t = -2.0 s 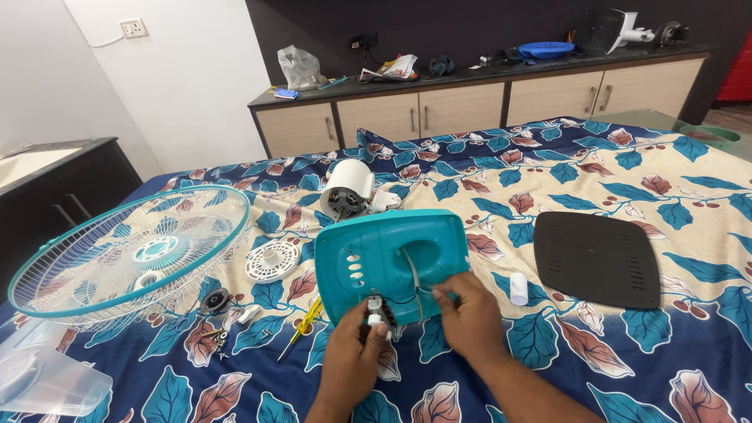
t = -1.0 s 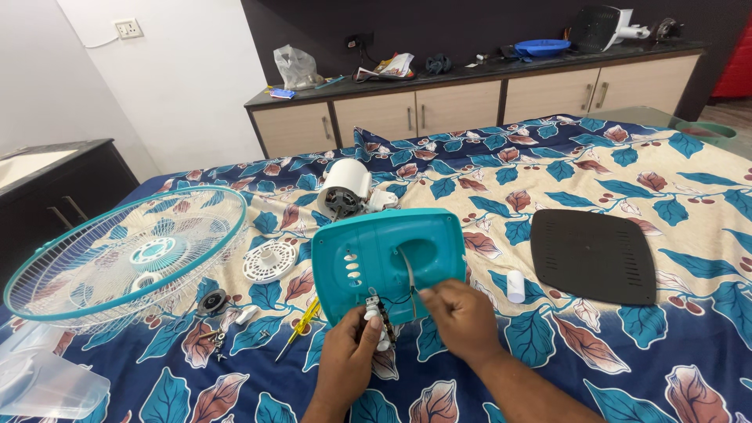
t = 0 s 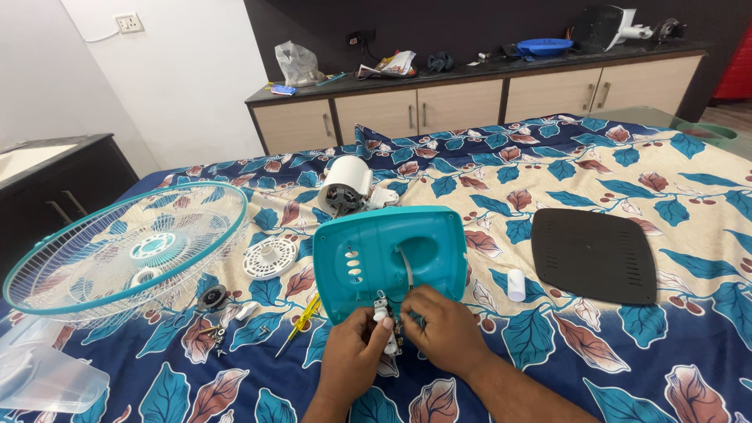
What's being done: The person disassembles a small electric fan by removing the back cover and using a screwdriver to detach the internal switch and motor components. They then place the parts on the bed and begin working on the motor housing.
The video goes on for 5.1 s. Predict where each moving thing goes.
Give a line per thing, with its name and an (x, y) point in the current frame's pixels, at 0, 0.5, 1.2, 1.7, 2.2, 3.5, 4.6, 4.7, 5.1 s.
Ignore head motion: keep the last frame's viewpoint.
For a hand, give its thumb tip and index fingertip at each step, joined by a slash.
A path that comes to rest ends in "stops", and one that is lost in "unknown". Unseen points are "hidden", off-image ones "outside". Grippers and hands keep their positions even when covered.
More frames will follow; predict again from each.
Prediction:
black switch block with white buttons: (385, 324) (369, 314) (400, 366) (400, 368) (399, 368) (410, 364) (412, 356) (413, 355) (415, 363)
left hand: (388, 320)/(387, 323) (385, 316)/(365, 311) (390, 325)/(377, 323) (398, 323)/(393, 322) (390, 326)/(385, 329) (413, 326)/(405, 321) (406, 313)/(402, 312) (410, 315)/(404, 313) (413, 322)/(409, 321)
right hand: (403, 320)/(407, 314) (413, 305)/(415, 301) (411, 306)/(412, 302) (404, 320)/(403, 312) (411, 309)/(406, 293) (419, 290)/(417, 311) (413, 294)/(414, 312) (411, 298)/(414, 313) (419, 289)/(418, 304)

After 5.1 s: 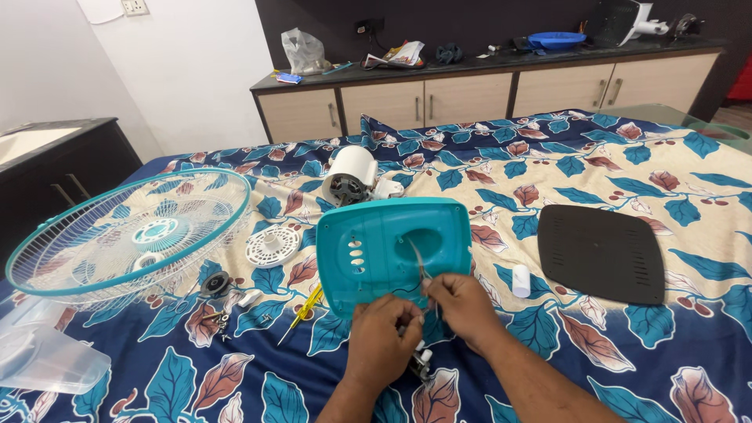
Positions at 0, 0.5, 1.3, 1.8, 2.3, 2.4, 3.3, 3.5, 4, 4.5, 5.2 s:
black switch block with white buttons: (419, 358) (419, 353) (417, 346) (416, 349) (420, 351) (420, 351) (424, 355) (424, 353) (418, 351) (406, 352) (387, 347)
grey cable with coloured wires: (422, 270) (414, 274) (426, 264) (431, 265) (427, 271) (429, 270) (427, 273) (432, 266) (458, 265) (429, 281) (429, 281)
left hand: (418, 318)/(414, 316) (414, 310)/(409, 308) (390, 304)/(382, 284) (402, 305)/(397, 299) (414, 313)/(407, 314) (415, 315)/(408, 317) (421, 318)/(415, 323) (420, 318)/(411, 325) (396, 303)/(391, 307) (381, 297)/(379, 291) (368, 356)/(374, 338)
right hand: (424, 284)/(423, 299) (418, 293)/(418, 308) (437, 275)/(429, 287) (441, 271)/(432, 285) (419, 287)/(424, 307) (420, 285)/(429, 306) (423, 286)/(426, 307) (433, 274)/(434, 301) (480, 292)/(490, 296) (407, 343)/(424, 329) (410, 366)/(420, 322)

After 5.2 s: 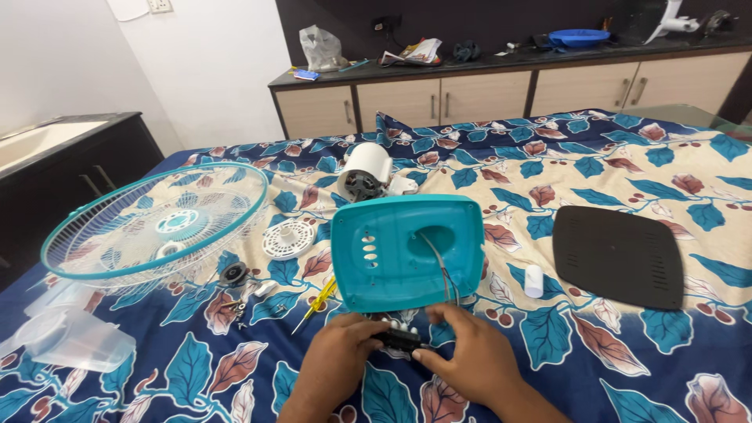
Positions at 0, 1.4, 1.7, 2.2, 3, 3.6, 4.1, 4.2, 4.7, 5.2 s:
teal fan base: (407, 253) (407, 253) (407, 254) (421, 291) (435, 342) (554, 241) (562, 193) (573, 189) (576, 189) (664, 211)
black switch block with white buttons: (397, 336) (188, 322) stops
grey cable with coloured wires: (443, 269) (443, 269) (443, 269) (443, 269) (443, 269) (443, 269) (390, 262) (390, 261) (383, 260) (384, 257)
left hand: (378, 344)/(385, 327) (320, 298)/(288, 276) (370, 310)/(329, 269) (372, 317)/(365, 306) (369, 336)/(377, 303) (385, 320)/(362, 279) (392, 323)/(393, 302) stops
right hand: (419, 356)/(430, 314) (427, 339)/(440, 321) (469, 283)/(506, 251) (463, 293)/(482, 280) (518, 309)/(482, 281) (565, 262)/(542, 259) (573, 247)/(547, 236) (569, 244)/(542, 232) (572, 210)/(539, 206) (609, 225)/(602, 201)

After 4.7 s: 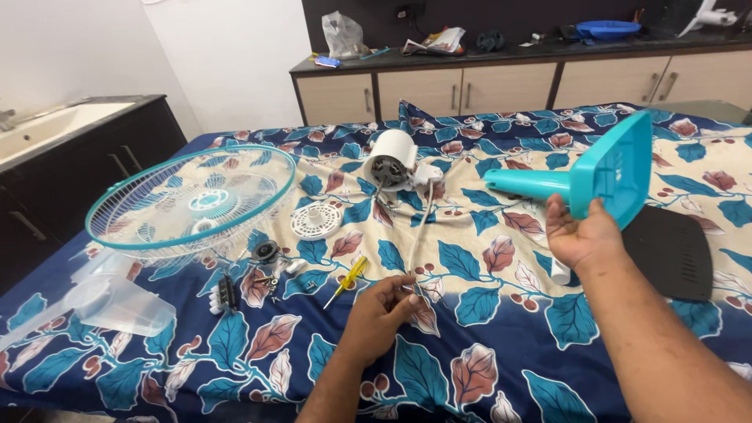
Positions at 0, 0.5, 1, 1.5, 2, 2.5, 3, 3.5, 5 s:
teal fan base: (604, 176) (695, 200) (727, 229) (631, 189) stops
white fan motor housing: (390, 160) (390, 160) (390, 160) (390, 160) (390, 160) (390, 160) (389, 154) (390, 159) (388, 188)
grey cable with coloured wires: (419, 235) (421, 232) (425, 232) (417, 220) (407, 211) (416, 205) (430, 195) (431, 182) (415, 174)
left hand: (416, 299)/(418, 282) (415, 298)/(418, 282) (417, 298)/(419, 282) (410, 300)/(413, 286) (427, 313)/(427, 297) (397, 256)/(394, 248) (370, 197)/(378, 201) (380, 183)/(386, 197) (396, 220)/(406, 225)
right hand: (599, 197)/(565, 193) (638, 213)/(632, 188) (733, 249)/(664, 221) (412, 253)/(420, 251) (412, 216)/(420, 214) (427, 210)/(439, 182) (440, 196)/(444, 187) (446, 194)/(448, 188) (447, 187)/(452, 187)

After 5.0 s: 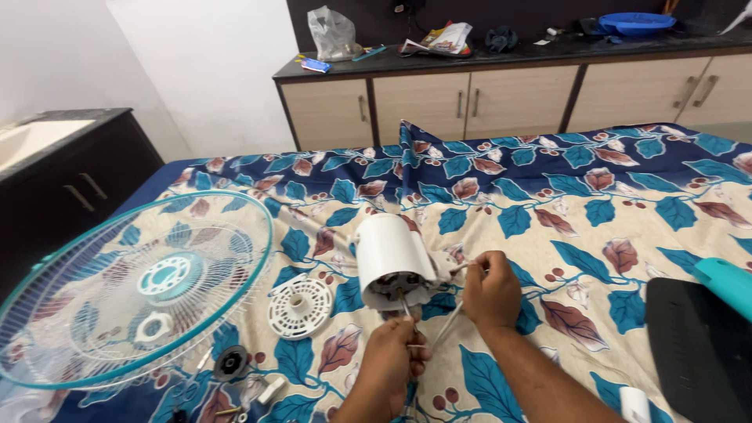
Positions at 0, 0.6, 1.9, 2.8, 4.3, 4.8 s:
white fan motor housing: (394, 261) (386, 263) (371, 300) (376, 310) (414, 323) (400, 303)
grey cable with coloured wires: (448, 325) outside outside (430, 393) (447, 384) (445, 378)
left hand: (407, 319)/(420, 322) (333, 317)/(348, 314) (366, 317)/(350, 322) (318, 313)/(363, 319) (419, 351)/(375, 289) (392, 338)/(361, 291)
right hand: (473, 263)/(479, 262) (385, 313)/(406, 324) (403, 347)/(410, 379) (423, 338)/(452, 278) (493, 284)/(470, 264) (466, 296)/(470, 258)

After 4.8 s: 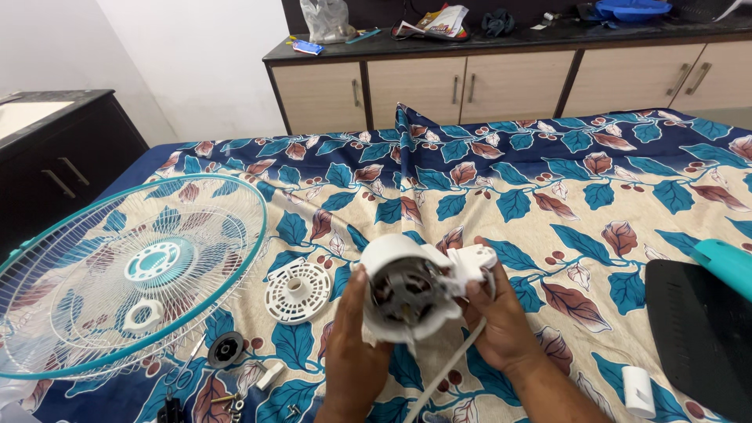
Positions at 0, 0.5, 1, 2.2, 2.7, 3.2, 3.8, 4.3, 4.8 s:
white fan motor housing: (403, 289) (400, 286) (412, 283) (396, 294) (405, 301) stops
yellow screwdriver: (363, 393) (363, 393) (363, 393) (363, 393) (363, 393) (363, 393) outside outside (579, 325)
grey cable with coloured wires: (450, 363) (450, 369) (427, 418) (427, 418) (427, 418) (427, 418) (427, 418) (432, 422) (529, 316)
left hand: (395, 324)/(364, 276) (390, 322)/(385, 295) (397, 326)/(376, 285) (352, 339)/(363, 289) (347, 331)/(354, 298) (330, 398)/(315, 383) outside outside (404, 373)/(405, 367)
right hand: (470, 281)/(473, 243) (466, 283)/(459, 258) (439, 314)/(459, 257) (431, 343)/(423, 283) (456, 338)/(434, 283) (447, 394)/(445, 373) outside/(440, 390) outside/(442, 399) (551, 306)/(531, 312)

